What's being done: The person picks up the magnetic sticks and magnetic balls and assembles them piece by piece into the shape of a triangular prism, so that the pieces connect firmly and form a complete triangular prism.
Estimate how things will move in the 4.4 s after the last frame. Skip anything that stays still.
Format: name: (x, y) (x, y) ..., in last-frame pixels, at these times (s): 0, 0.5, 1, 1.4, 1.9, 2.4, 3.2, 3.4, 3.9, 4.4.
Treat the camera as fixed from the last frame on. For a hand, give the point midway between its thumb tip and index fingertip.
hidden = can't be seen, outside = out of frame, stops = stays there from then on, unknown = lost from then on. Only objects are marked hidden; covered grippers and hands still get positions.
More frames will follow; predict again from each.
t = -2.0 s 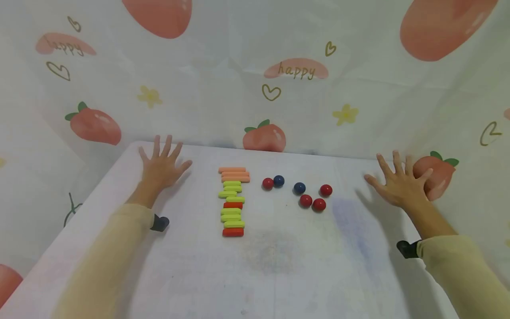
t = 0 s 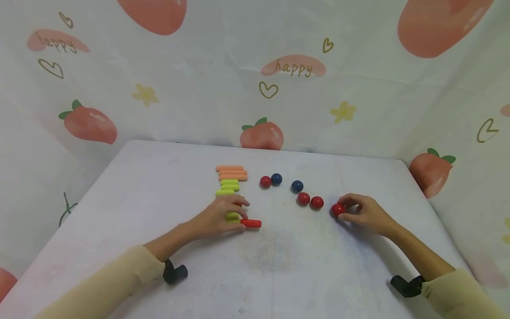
red magnetic stick: (251, 223) (270, 220) (279, 218) (279, 217) (280, 215) (280, 214) (283, 210) stops
red magnetic ball: (338, 210) (310, 225) (295, 221) stops
red magnetic ball: (265, 182) (265, 182) (265, 182) (265, 182) (265, 182) (266, 185) (270, 200) (270, 201) (277, 199) (277, 199)
left hand: (244, 227) (263, 222) (273, 219) (267, 215) (261, 183) (264, 185) (269, 201) (266, 200) (235, 214) (226, 228)
right hand: (337, 212) (309, 228) (292, 223) stops

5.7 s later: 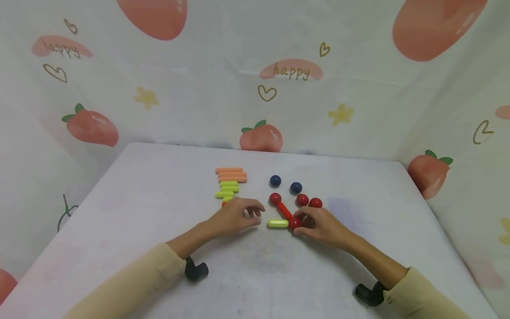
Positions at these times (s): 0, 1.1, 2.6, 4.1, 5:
yellow-green magnetic stick: hidden (246, 216) (268, 206) stops
blue magnetic ball: (275, 181) (275, 181) (274, 182) (261, 218) (261, 220)
red magnetic ball: (302, 200) (302, 200) (302, 200) (302, 200) (304, 188)
left hand: (260, 219) (243, 217) (275, 181) (259, 222) (259, 223)
right hand: (291, 228) (291, 228) (291, 229) (288, 220) (275, 198)

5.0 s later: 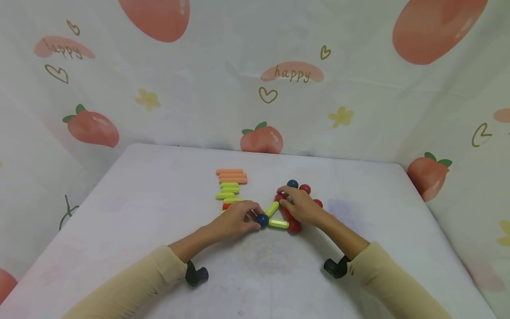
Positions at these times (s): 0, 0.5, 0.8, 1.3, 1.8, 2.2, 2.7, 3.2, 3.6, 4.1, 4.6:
yellow-green magnetic stick: hidden hidden hidden (232, 213) (240, 213) (272, 190) (284, 187) stops
red magnetic stick: (226, 206) (226, 206) (226, 206) (226, 206) (226, 206) (226, 206) (226, 206) (226, 206) (240, 211) (262, 206) (268, 213)
left hand: (260, 225) (263, 224) (256, 216) (228, 210) (239, 215) (271, 193) (278, 189) (240, 199) (236, 212) (261, 208) (263, 221)
right hand: (276, 199) (284, 207) (288, 219) stops

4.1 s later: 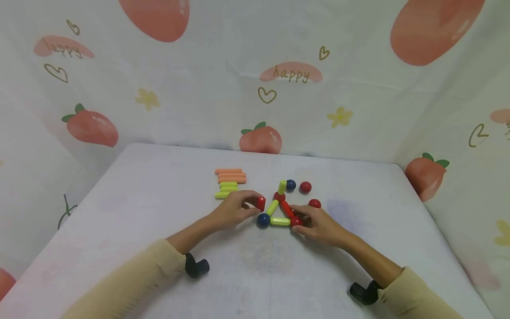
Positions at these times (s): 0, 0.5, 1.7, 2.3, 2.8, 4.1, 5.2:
red magnetic stick: (261, 204) (266, 212) stops
red magnetic ball: (315, 204) (315, 204) (266, 204) stops
red magnetic ball: (305, 187) (305, 187) (305, 187) (305, 187) (302, 175) (284, 177) (284, 177)
left hand: (260, 208) (262, 220) (261, 221) (261, 222) (261, 221) (237, 185) (217, 177)
right hand: (289, 220) (289, 220) (262, 206) (305, 185) (300, 177) (288, 219) (289, 220)

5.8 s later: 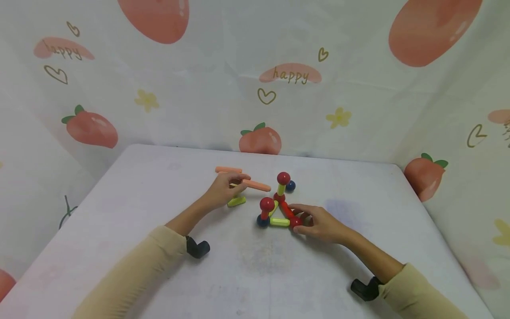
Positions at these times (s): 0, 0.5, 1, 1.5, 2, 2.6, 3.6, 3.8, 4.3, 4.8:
long orange magnetic stick: (256, 185) (263, 186) (274, 193) (275, 194) (276, 194) (276, 194) (276, 194) (276, 194) (276, 194) (275, 201)
yellow-green magnetic stick: (237, 202) (237, 202) hidden hidden hidden (237, 201) (270, 189) (274, 192) (274, 189) (276, 189)
left hand: (246, 183) (260, 178) (275, 181) (280, 179) (265, 194) (232, 197) (267, 185) (270, 189) (262, 193) (264, 212)

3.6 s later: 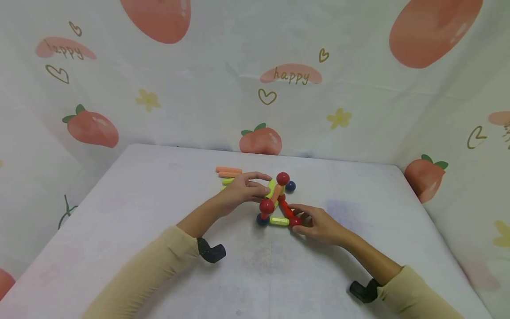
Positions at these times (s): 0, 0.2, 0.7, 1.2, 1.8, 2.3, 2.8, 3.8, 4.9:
red magnetic ball: (295, 222) (295, 222) (295, 222) (291, 230) (282, 231) stops
red magnetic ball: (282, 198) (282, 198) (282, 198) (286, 201) (297, 206) stops
blue magnetic ball: (262, 220) (262, 220) (262, 220) (262, 217) (266, 203) stops
yellow-green magnetic stick: hidden hidden hidden (287, 194) (300, 199) stops
red magnetic stick: (265, 215) (265, 215) (265, 215) (262, 209) (268, 196) stops
red magnetic ball: (267, 206) (267, 206) (267, 206) (263, 198) (270, 185) stops
red magnetic ball: (283, 179) (283, 179) (283, 179) (289, 182) (304, 188) stops
yellow-green magnetic stick: (270, 189) (274, 192) (274, 189) (277, 189) (287, 186) stops
yellow-green magnetic stick: hidden hidden hidden (226, 195) (226, 195) (227, 194) (246, 201) (283, 221) (283, 221)
blue magnetic ball: (290, 186) (290, 186) (290, 186) (290, 186) (290, 186) (290, 186) (290, 186) (290, 186) (308, 169)
left hand: (267, 185) (271, 189) (262, 193) (265, 212) (256, 192) (224, 192) (245, 203) (264, 204) (265, 204)
right hand: (288, 219) (288, 220) (288, 219) (290, 218) (295, 207) (295, 207) (295, 207) (299, 205) (304, 168)

